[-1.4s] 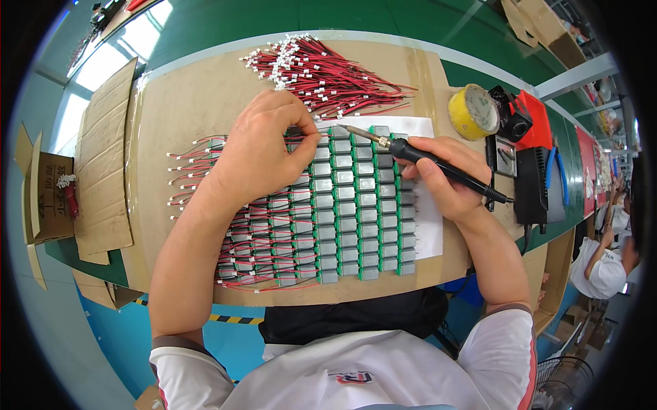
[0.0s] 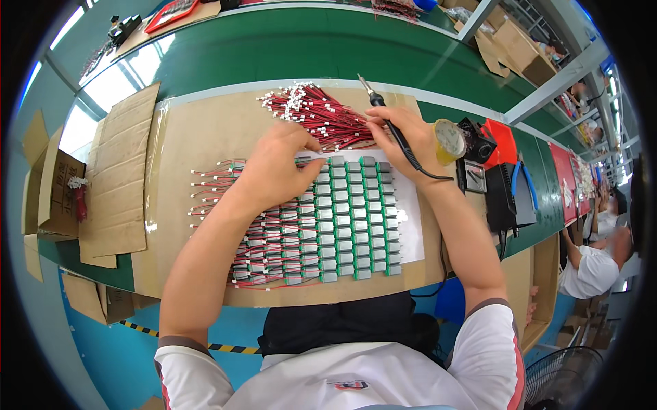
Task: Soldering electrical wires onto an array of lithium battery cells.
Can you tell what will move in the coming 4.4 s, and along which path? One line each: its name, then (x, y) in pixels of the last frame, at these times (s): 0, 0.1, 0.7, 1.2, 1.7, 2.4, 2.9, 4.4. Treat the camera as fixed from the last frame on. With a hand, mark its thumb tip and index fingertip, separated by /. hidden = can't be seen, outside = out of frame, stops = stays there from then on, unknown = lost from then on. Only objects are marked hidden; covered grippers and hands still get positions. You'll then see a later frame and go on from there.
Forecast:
black soldering iron: (393, 129) (384, 126) (381, 127) (391, 126) (384, 148) (391, 157) (404, 181) (397, 186)
red and black wire with white connector: hidden hidden (315, 115) (301, 136) (317, 157) (318, 157) (303, 167) hidden
left hand: (315, 159)/(311, 152) (313, 144)/(307, 130) (318, 119)/(311, 114) (303, 139)/(294, 138) (332, 164)/(331, 150) (336, 163)/(330, 164) (313, 169)/(306, 166) unknown
right hand: (374, 126)/(371, 110) (368, 128)/(367, 114) (366, 129)/(362, 116) (360, 138)/(365, 109) (349, 161)/(353, 131) (361, 166)/(364, 142) (398, 185)/(392, 167) (392, 191)/(386, 174)

